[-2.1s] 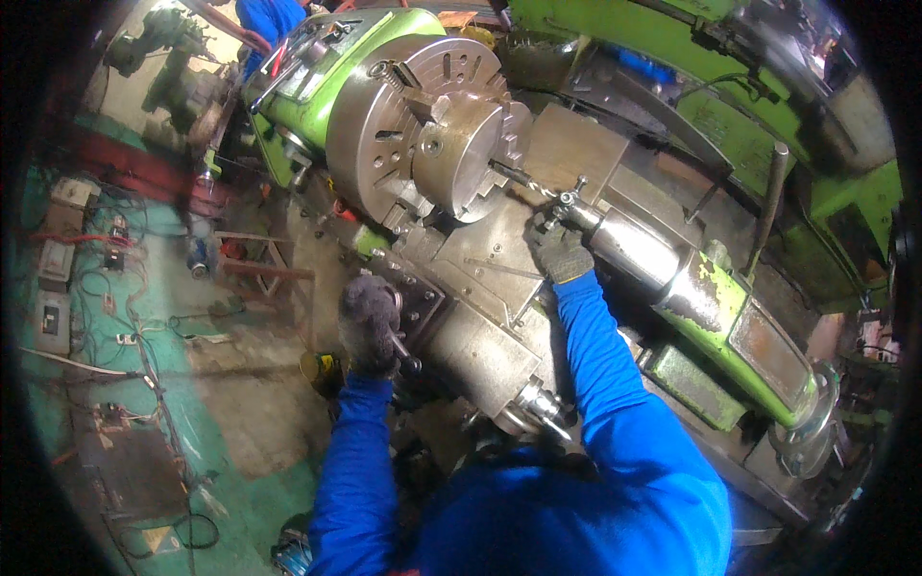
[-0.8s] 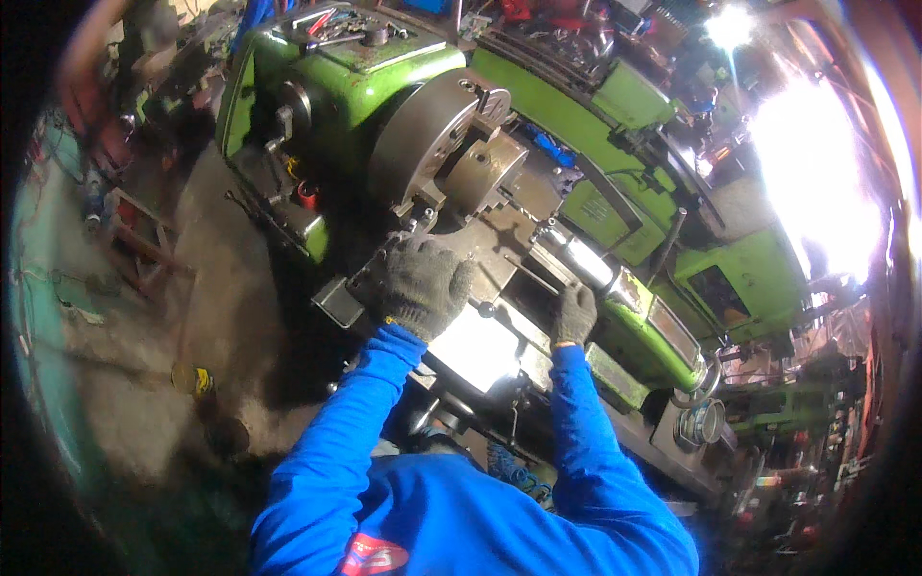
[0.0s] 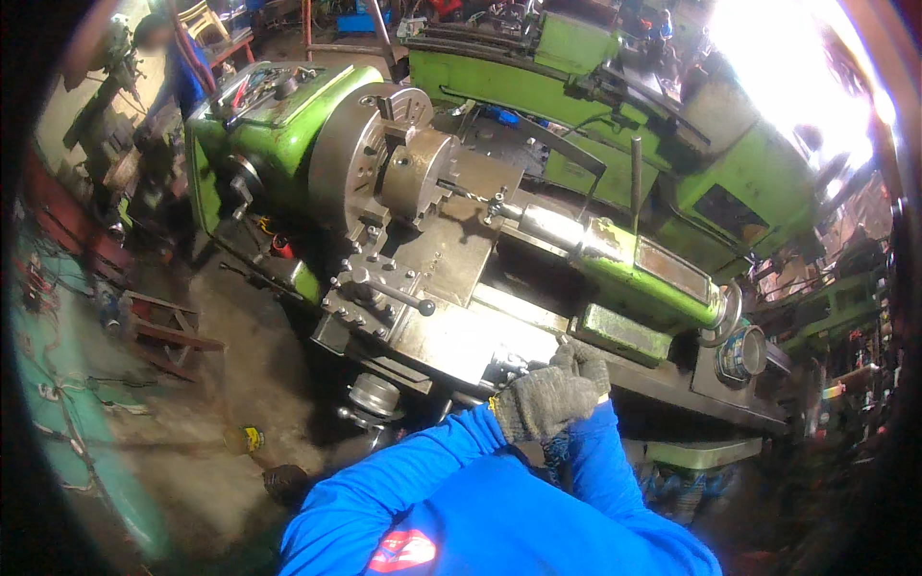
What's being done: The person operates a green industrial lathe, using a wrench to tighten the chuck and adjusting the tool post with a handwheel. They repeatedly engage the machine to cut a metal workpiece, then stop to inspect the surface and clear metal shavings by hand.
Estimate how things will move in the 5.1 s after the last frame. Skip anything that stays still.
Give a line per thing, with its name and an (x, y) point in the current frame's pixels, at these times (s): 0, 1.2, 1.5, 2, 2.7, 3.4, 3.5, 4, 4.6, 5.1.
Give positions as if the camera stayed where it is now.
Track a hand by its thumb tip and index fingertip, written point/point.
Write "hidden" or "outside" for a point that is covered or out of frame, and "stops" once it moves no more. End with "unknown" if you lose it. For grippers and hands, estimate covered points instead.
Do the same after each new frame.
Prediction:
long steel hex key: (563, 350) (505, 256) (480, 241) (482, 236) (482, 240) (483, 236) stops
left hand: (580, 417)/(585, 400) (350, 283)/(346, 276) stops
right hand: (574, 341)/(560, 340) (486, 253)/(480, 261) (479, 237)/(484, 249) (474, 231)/(476, 237) (479, 245)/(481, 245) (478, 238)/(479, 242) (478, 239)/(480, 244) (475, 232)/(477, 239) (475, 229)/(477, 227) (487, 230)/(498, 230)

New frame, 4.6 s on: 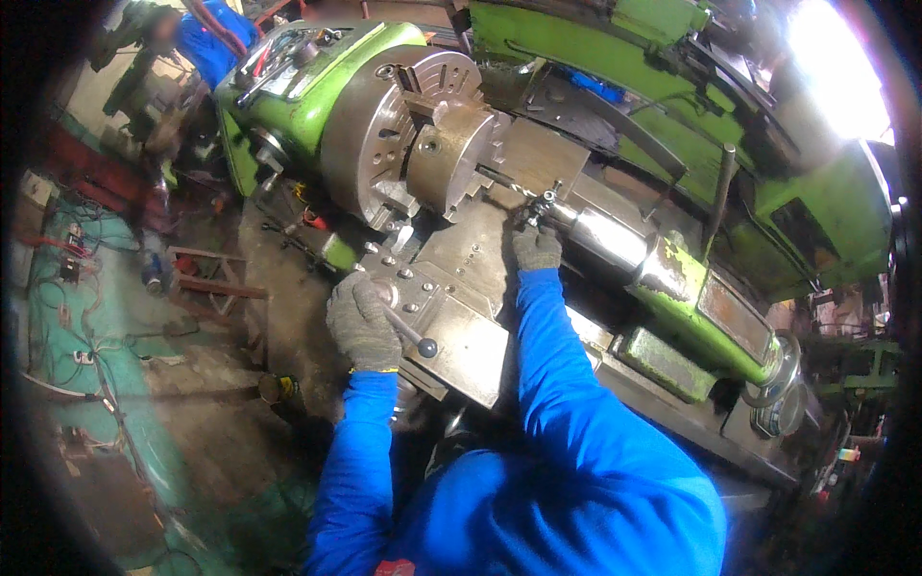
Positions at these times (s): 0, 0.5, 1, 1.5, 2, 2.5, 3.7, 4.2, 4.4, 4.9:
long steel hex key: (533, 225) (537, 230) (562, 223) (583, 217) (578, 207) (572, 196) (568, 195) (563, 197) (565, 210) (568, 253)
right hand: (522, 218)/(525, 214) (535, 223)/(548, 221) (541, 232)/(556, 223) (540, 223)/(552, 213) (541, 220)/(552, 210) (542, 220)/(552, 209) (533, 216)/(542, 204) (529, 214)/(536, 202) (538, 214)/(544, 200) (565, 267)/(560, 270)

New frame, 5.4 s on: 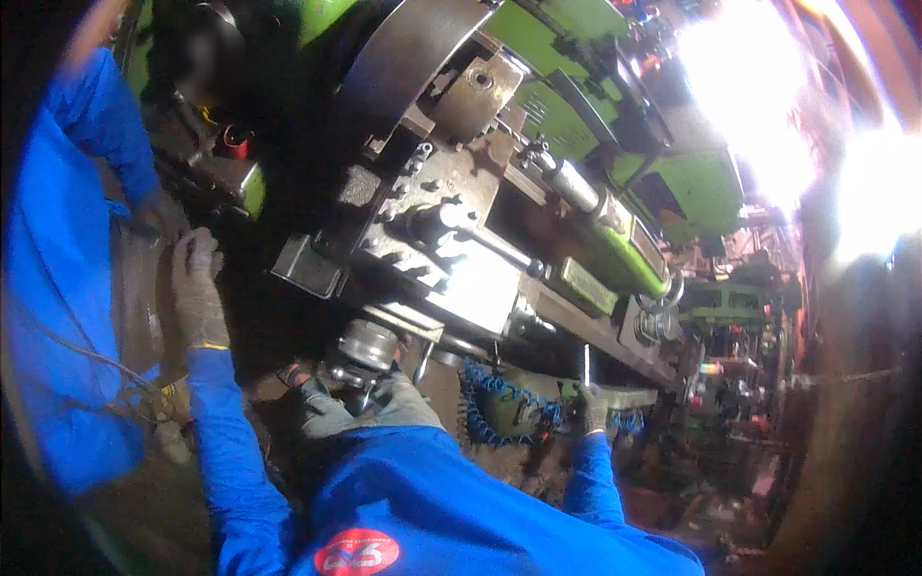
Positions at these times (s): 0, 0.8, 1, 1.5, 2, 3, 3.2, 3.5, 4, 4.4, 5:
long steel hex key: (586, 372) (520, 431) (535, 458) (515, 475) (513, 459) (501, 449) (498, 451) (497, 449) (474, 436) (462, 435) (447, 434)
left hand: (201, 244)/(205, 233) (146, 238)/(157, 220) (146, 239)/(151, 224) unknown
right hand: (577, 389)/(578, 387) (513, 440)/(514, 444) (530, 475)/(532, 473) (508, 493)/(514, 497) (510, 475)/(516, 480) (500, 470)/(500, 468) (497, 469)/(498, 469) (496, 466)/(497, 467) (473, 452)/(475, 448) (435, 398)/(439, 394) (436, 387)/(440, 382)

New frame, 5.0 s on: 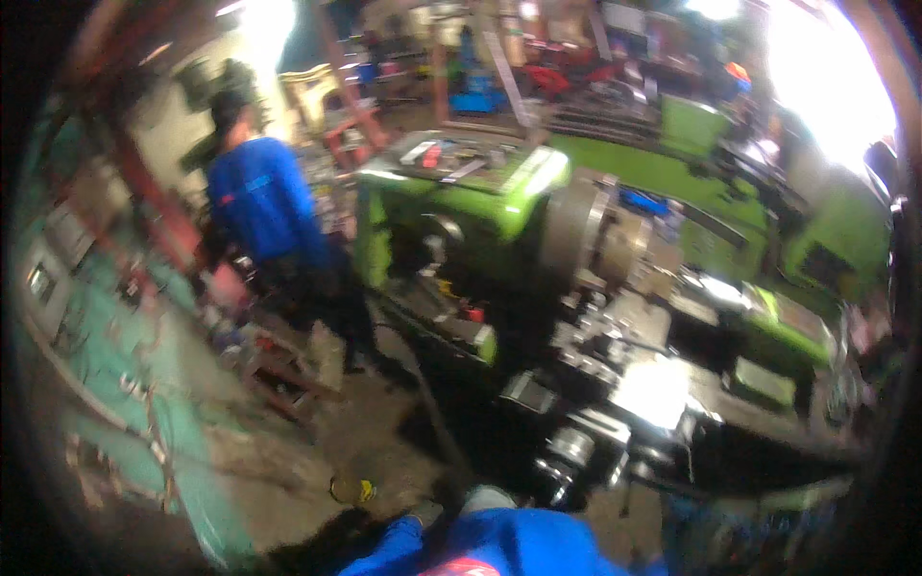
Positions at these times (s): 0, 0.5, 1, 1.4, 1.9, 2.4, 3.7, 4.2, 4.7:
long steel hex key: (633, 553) (625, 556) (638, 572) (667, 524) (738, 472) (710, 401) (711, 350) (692, 286) (678, 272)
left hand: (440, 514)/(440, 512) (418, 511)/(419, 510) (458, 487)/(460, 484) (444, 515)/(446, 514) (558, 486)/(556, 477) (687, 441)/(691, 429) (595, 349)/(594, 343) (612, 338)/(608, 337) (628, 330)/(620, 335)
right hand: (633, 510)/(639, 507) (619, 562)/(626, 560) outside (661, 538)/(668, 540) (725, 489)/(718, 492) (696, 423)/(689, 417) (704, 337)/(695, 333) (697, 295)/(692, 290) (691, 283)/(683, 268)

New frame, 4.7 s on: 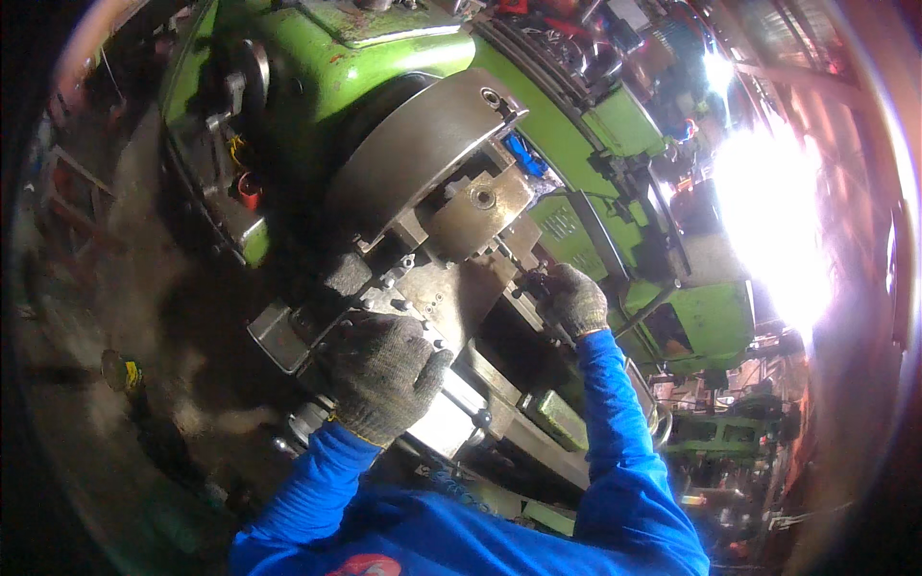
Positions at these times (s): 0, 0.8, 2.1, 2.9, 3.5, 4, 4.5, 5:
long steel hex key: (539, 276) (530, 276) (484, 361) (430, 275) (426, 296) (428, 297) (445, 304) (450, 314)
left hand: (443, 352)/(427, 348) (436, 359)/(424, 356) (429, 353)/(419, 345) (399, 351)/(384, 344) (388, 351)/(382, 346) (395, 348)/(391, 349) (390, 342)/(384, 349) (385, 341)/(378, 345)
right hand: (547, 299)/(547, 276) (533, 285)/(546, 275) (504, 321)/(500, 315) (453, 275)/(450, 277) (452, 282)/(450, 283) (457, 284)/(445, 281) (467, 279)/(462, 289) (467, 285)/(466, 296)

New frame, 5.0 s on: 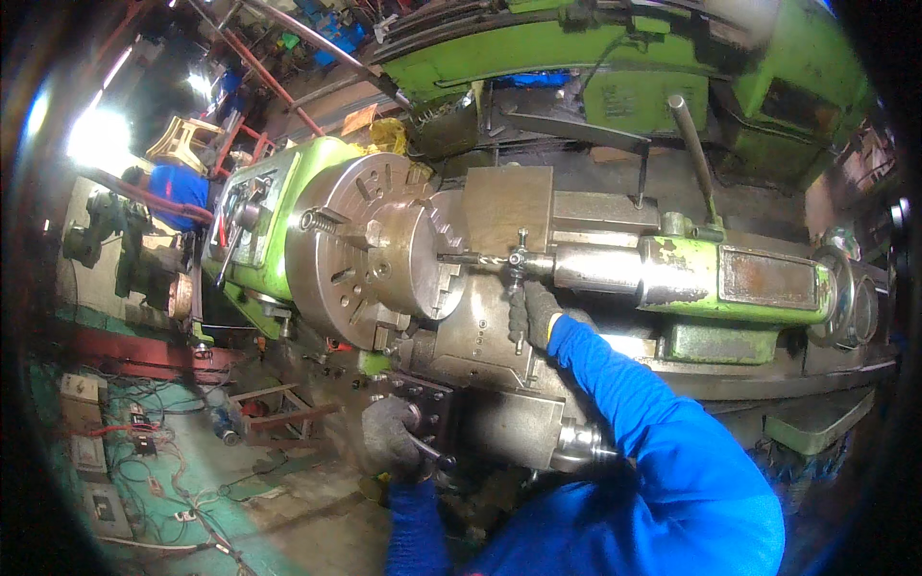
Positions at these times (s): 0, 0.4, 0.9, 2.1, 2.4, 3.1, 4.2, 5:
long steel hex key: (519, 323) (526, 322) (532, 319) (555, 335) (534, 316) (543, 306) (549, 294) (550, 280)
left hand: (408, 411)/(411, 413) (398, 416)/(411, 419) (416, 413)/(416, 411) (420, 410)/(419, 407) (427, 416)/(421, 412) (580, 411)/(574, 384) (551, 260)/(569, 260) (553, 243)/(567, 247)
right hand: (521, 282)/(519, 298) (524, 283)/(529, 299) (529, 278)/(530, 298) (546, 326)/(538, 322) (550, 333)/(540, 313) (562, 323)/(562, 305) (535, 324)/(540, 304) (529, 325)/(538, 304)

